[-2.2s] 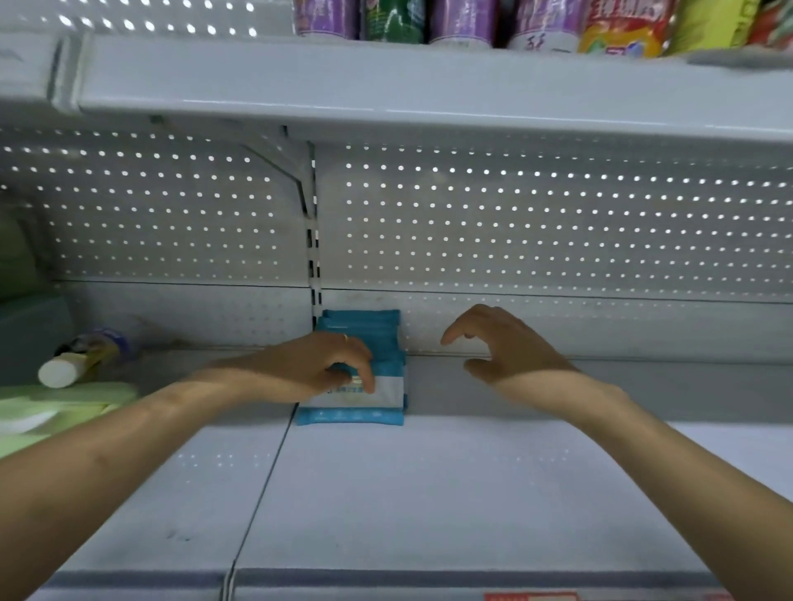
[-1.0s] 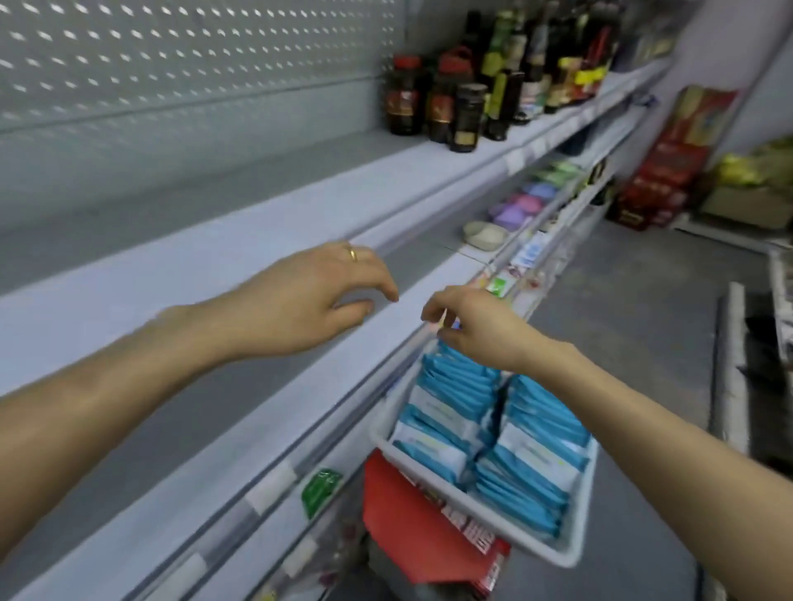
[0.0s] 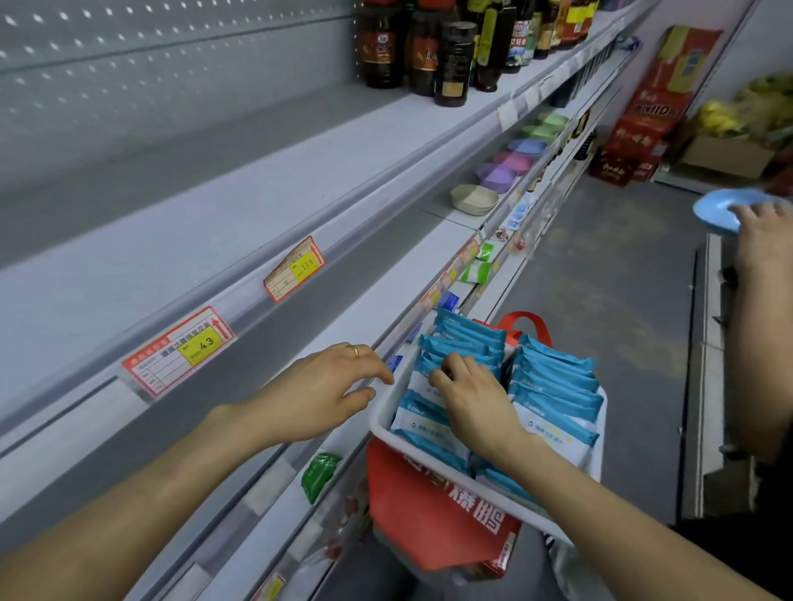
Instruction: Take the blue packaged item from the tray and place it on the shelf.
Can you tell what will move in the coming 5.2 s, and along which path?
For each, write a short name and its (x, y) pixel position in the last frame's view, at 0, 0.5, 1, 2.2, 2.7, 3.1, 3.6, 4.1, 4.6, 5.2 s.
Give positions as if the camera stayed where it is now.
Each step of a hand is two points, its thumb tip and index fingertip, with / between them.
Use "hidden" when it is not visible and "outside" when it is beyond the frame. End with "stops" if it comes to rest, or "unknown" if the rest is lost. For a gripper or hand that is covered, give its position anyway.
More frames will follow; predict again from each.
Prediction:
blue and white wipes pack: (429, 389) (438, 390) (478, 411) (458, 313) outside outside outside hidden hidden hidden
blue and white wipes pack: hidden hidden (461, 384) (388, 243) outside hidden hidden outside outside hidden
left hand: (372, 387)/(396, 379) (390, 385)/(412, 382) (432, 366)/(451, 370) (363, 254)/(398, 258) outside unknown
right hand: (468, 404)/(448, 390) (465, 421)/(449, 414) (523, 439)/(483, 424) (496, 317)/(445, 312) (52, 165)/outside outside outside outside outside (424, 351)/(401, 339)

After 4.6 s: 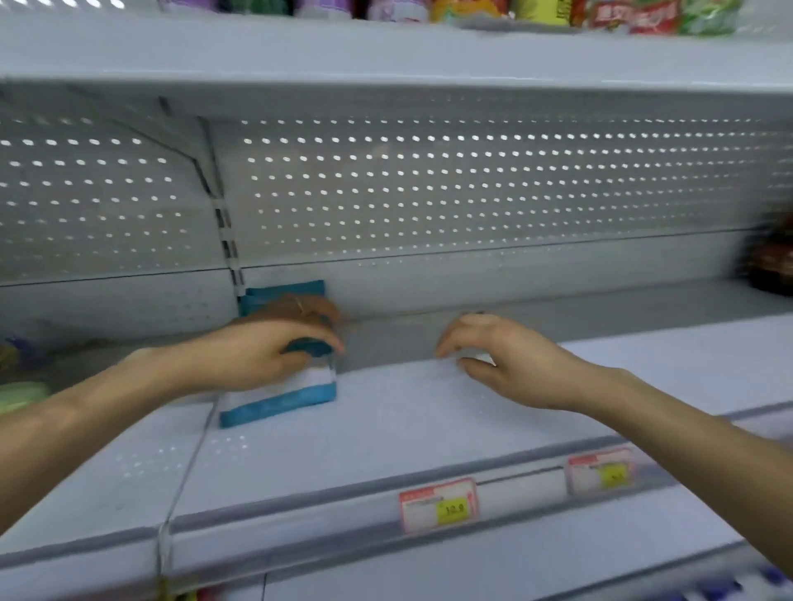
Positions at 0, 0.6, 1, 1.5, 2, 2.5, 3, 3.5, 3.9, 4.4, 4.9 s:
blue and white wipes pack: hidden hidden hidden hidden hidden outside outside outside outside outside (633, 381)
left hand: (305, 358)/(343, 354) (773, 596)/outside outside outside outside outside outside outside outside outside (614, 385)/(651, 378)
right hand: (464, 361)/(441, 357) outside outside outside outside outside outside outside outside outside (789, 472)/(744, 451)

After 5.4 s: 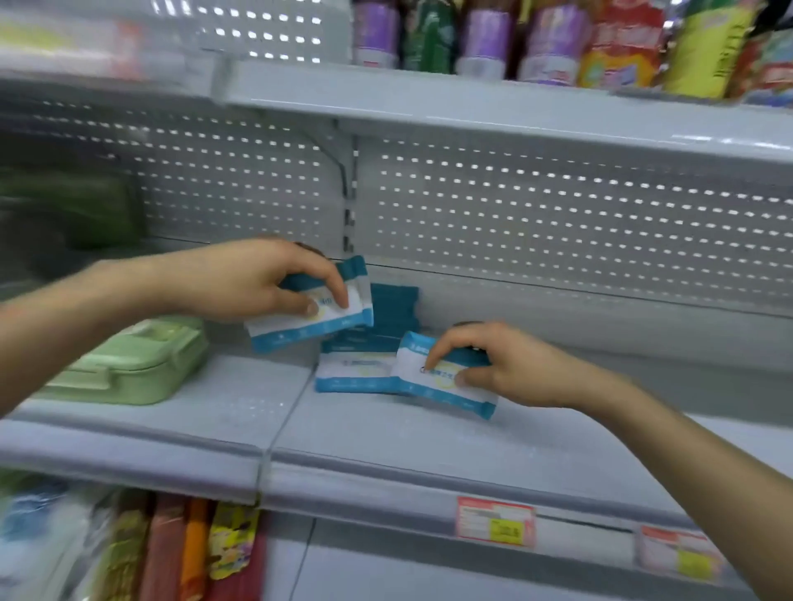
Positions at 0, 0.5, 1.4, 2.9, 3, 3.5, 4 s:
blue and white wipes pack: (446, 374) (362, 378) hidden hidden hidden hidden hidden
blue and white wipes pack: (310, 307) (281, 350) (349, 401) stops
left hand: (322, 311)/(349, 308) (292, 354)/(315, 347) (396, 386)/(423, 390) outside outside outside outside
right hand: (461, 377)/(432, 368) (378, 373)/(350, 359) (573, 426)/(548, 408) outside outside outside outside

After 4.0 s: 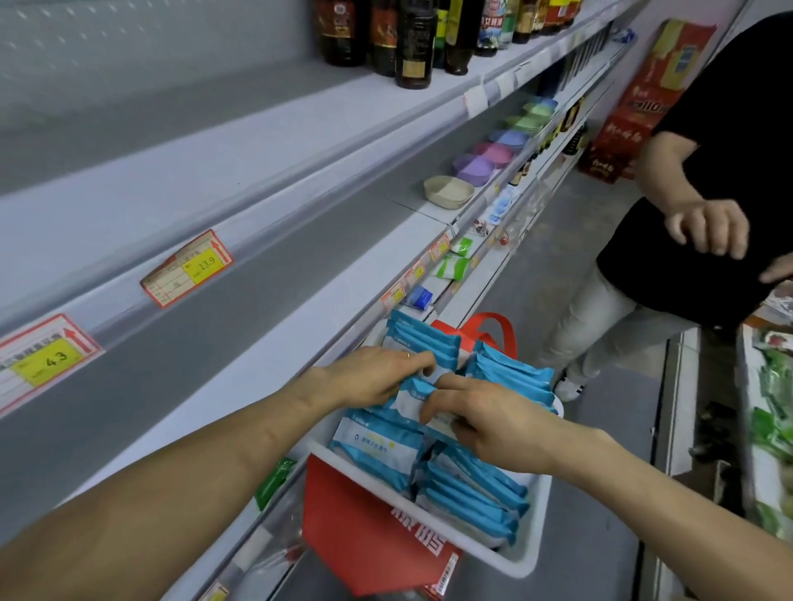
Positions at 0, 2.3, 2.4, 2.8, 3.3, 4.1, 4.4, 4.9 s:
blue and white wipes pack: (426, 408) outside outside outside outside outside outside hidden
blue and white wipes pack: (424, 371) hidden outside outside hidden hidden hidden hidden
blue and white wipes pack: hidden hidden hidden hidden hidden hidden (387, 368) (401, 351)
right hand: (462, 422)/(419, 418) outside outside outside outside outside (266, 206)/(238, 186) (427, 363)/(410, 346)

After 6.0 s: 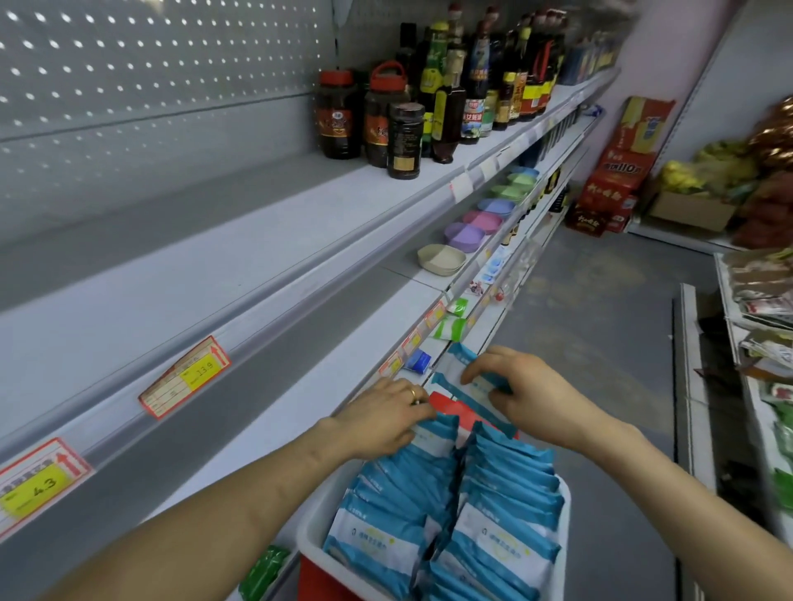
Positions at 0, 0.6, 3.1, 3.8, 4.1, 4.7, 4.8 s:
blue and white wipes pack: (471, 388) (447, 356) outside hidden hidden hidden hidden
blue and white wipes pack: (428, 436) (428, 424) hidden outside outside outside outside
left hand: (411, 428)/(435, 409) (389, 428)/(425, 419) unknown
right hand: (501, 393)/(464, 381) (469, 360)/(437, 348) outside outside outside (149, 306)/(114, 318) (235, 294)/(203, 302)

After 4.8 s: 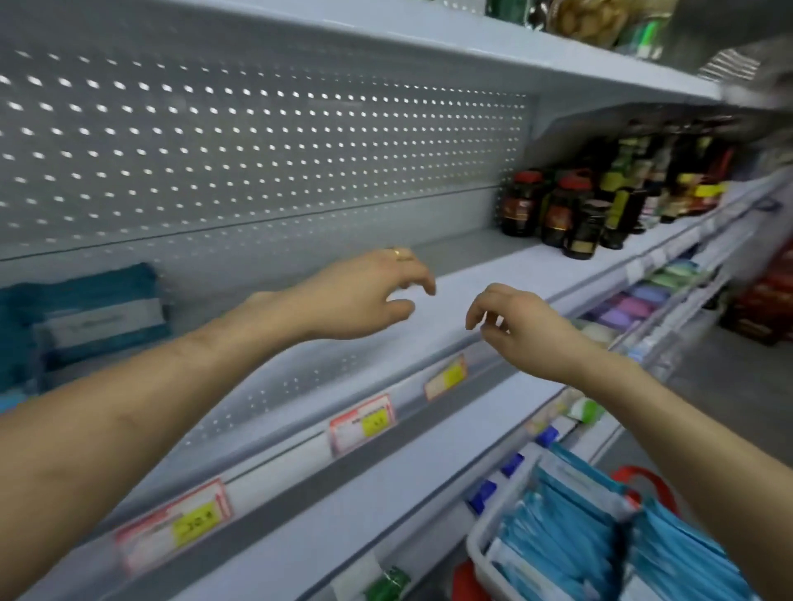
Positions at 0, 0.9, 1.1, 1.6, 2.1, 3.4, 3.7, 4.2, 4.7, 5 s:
blue and white wipes pack: (585, 486) (585, 471) (576, 478) (592, 477) (729, 530) outside (764, 498) (425, 279) (129, 308) (83, 328)
blue and white wipes pack: hidden hidden hidden hidden hidden (687, 594) (614, 454) (256, 289) outside outside
left hand: (407, 304)/(431, 290) (537, 451)/(559, 446) (523, 455)/(543, 448) (528, 494)/(551, 488) (613, 579)/(639, 577) (664, 579)/outside (587, 442)/(624, 455) (239, 290)/(286, 286) outside outside
right hand: (492, 326)/(472, 328) (602, 482)/(576, 466) (594, 488)/(564, 475) (616, 495)/(579, 479) (764, 567)/(716, 538) outside (763, 502)/(715, 486) (442, 283)/(417, 283) (171, 299)/(129, 315) (130, 314)/(86, 331)

